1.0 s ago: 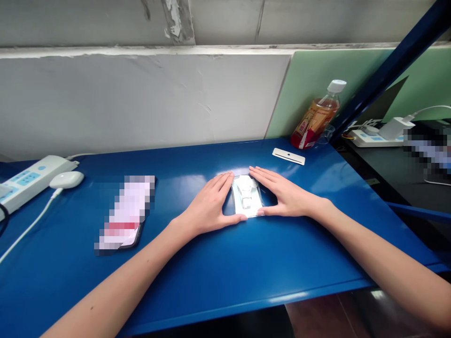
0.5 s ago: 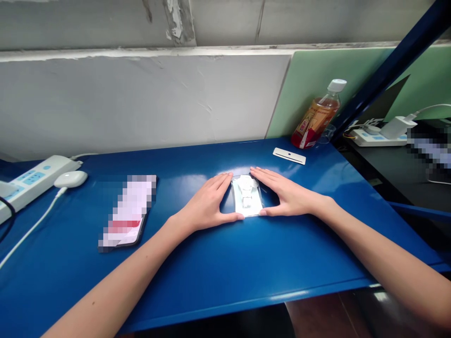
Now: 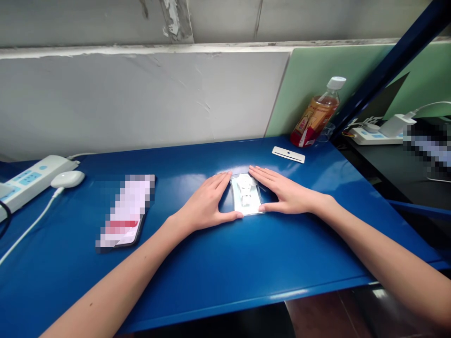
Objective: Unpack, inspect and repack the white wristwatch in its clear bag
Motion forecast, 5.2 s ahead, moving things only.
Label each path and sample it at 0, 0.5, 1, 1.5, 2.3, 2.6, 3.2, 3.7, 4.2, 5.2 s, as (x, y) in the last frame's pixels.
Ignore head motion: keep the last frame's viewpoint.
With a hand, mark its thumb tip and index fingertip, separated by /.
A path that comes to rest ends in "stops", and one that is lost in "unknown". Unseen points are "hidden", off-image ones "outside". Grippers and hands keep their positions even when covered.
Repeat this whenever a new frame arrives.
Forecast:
clear plastic bag with white card and tag: (246, 194) (245, 191) (244, 188) (244, 189) (244, 187) (245, 186) (247, 183) (248, 186) (246, 188) (245, 191)
left hand: (241, 217)/(234, 174) (235, 206)/(234, 176) (236, 201)/(233, 177) (237, 206)/(231, 176) (237, 204)/(233, 177) (235, 198)/(232, 177) (232, 196)/(229, 164) (232, 196)/(230, 175) (236, 201)/(232, 175) (236, 203)/(234, 180)
right hand: (259, 212)/(248, 172) (258, 197)/(249, 172) (261, 193)/(252, 172) (259, 199)/(249, 170) (258, 196)/(250, 172) (261, 202)/(250, 171) (264, 178)/(258, 173) (263, 189)/(255, 171) (257, 203)/(250, 174) (262, 187)/(249, 174)

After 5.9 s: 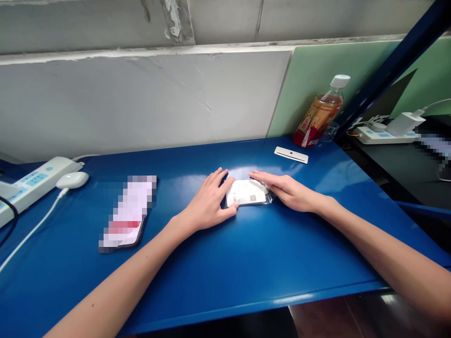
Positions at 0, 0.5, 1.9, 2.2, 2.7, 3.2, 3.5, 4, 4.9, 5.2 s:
white wristwatch: hidden hidden (263, 185) (266, 185) (267, 186) (289, 172) (292, 170) (298, 177) (265, 178) (244, 169)
clear plastic bag with white card and tag: (247, 192) (245, 190) (241, 188) (242, 188) (242, 189) (243, 189) (244, 190) (248, 190) (227, 187) (227, 187)
left hand: (236, 205)/(237, 184) (233, 202)/(232, 178) (237, 199)/(232, 177) (239, 201)/(235, 179) (239, 203)/(237, 178) (240, 203)/(239, 180) (242, 204)/(239, 181) (249, 200)/(246, 174) (281, 200)/(292, 206) (261, 183)/(275, 189)
right hand: (268, 187)/(248, 176) (265, 187)/(257, 184) (275, 187)/(271, 182) (268, 196)/(259, 183) (263, 196)/(255, 186) (276, 179)/(283, 175) (281, 163)/(285, 174) (289, 147)/(285, 157) (256, 154)/(242, 153) (238, 146)/(218, 152)

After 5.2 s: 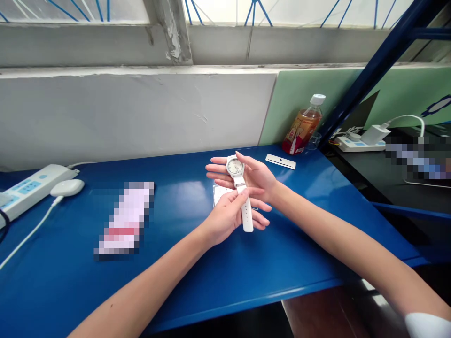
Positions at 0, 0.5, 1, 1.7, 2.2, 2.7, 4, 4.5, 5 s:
left hand: (253, 188)/(265, 193) (247, 188)/(262, 199) (247, 189)/(264, 198) (247, 190)/(262, 198) (247, 189)/(262, 198) (249, 190)/(263, 200) (254, 196)/(266, 197) (252, 197)/(266, 198) (250, 195)/(266, 198)
right hand: (232, 154)/(214, 160) (237, 157)/(217, 154) (240, 155)/(218, 166) (241, 154)/(218, 169) (242, 155)/(219, 167) (241, 159)/(218, 168) (235, 165)/(222, 164) (241, 150)/(221, 165) (241, 151)/(221, 165)

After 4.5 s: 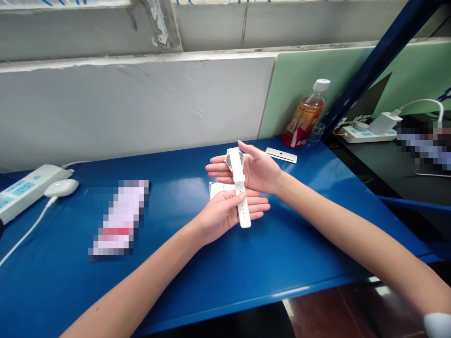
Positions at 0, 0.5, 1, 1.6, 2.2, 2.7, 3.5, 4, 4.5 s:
white wristwatch: (237, 169) (237, 169) (236, 169) (236, 168) (242, 157) (236, 170) (238, 174) (234, 168) (238, 177)
left hand: (248, 194)/(262, 195) (245, 192)/(263, 196) (245, 195)/(262, 196) (244, 195)/(261, 198) (209, 163)/(246, 174) (245, 182)/(255, 191) (248, 185)/(257, 197) (241, 178)/(249, 189) (231, 187)/(234, 177)
right hand: (236, 144)/(214, 161) (236, 145)/(214, 161) (236, 146)/(214, 162) (239, 150)/(219, 156) (241, 135)/(231, 143) (234, 150)/(217, 158) (240, 135)/(214, 162) (234, 138)/(218, 151) (258, 174)/(245, 163)

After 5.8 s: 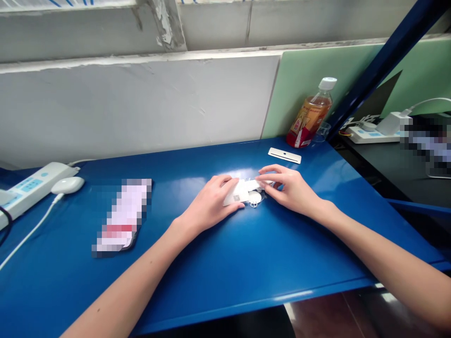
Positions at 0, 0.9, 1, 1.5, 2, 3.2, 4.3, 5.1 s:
left hand: (241, 206)/(241, 183) (242, 206)/(242, 185) (242, 206)/(241, 185) (242, 206)/(239, 185) (244, 205)/(242, 185) (243, 200)/(239, 180) (242, 199)/(237, 180) (250, 209)/(248, 183)
right hand: (262, 184)/(256, 182) (260, 193)/(250, 192) (259, 194)/(249, 191) (260, 194)/(254, 196) (260, 199)/(245, 196) (254, 201)/(247, 185) (246, 228)/(242, 188) (262, 187)/(248, 180)

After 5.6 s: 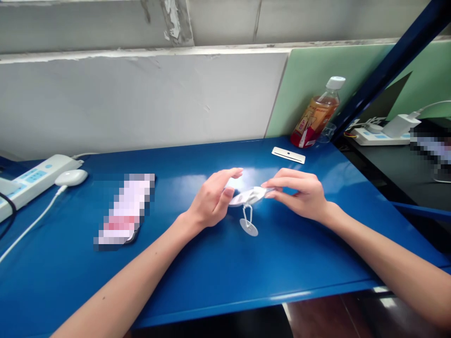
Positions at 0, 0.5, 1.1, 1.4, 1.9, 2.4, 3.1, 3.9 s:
clear plastic bag with white card and tag: (248, 195) (258, 193) (254, 200) (251, 197) (250, 197) (248, 197) stops
left hand: (232, 191)/(244, 173) (249, 202)/(240, 158) (255, 220)/(252, 179) (253, 213)/(249, 178) (247, 203)/(241, 180) (246, 218)/(240, 177) (244, 215)/(237, 177) (243, 215)/(234, 177)
right hand: (268, 194)/(261, 190) (269, 176)/(268, 183) (260, 200)/(253, 179) (259, 215)/(249, 177) (257, 215)/(247, 178) (261, 219)/(250, 176) (259, 214)/(249, 174) (258, 212)/(248, 177)

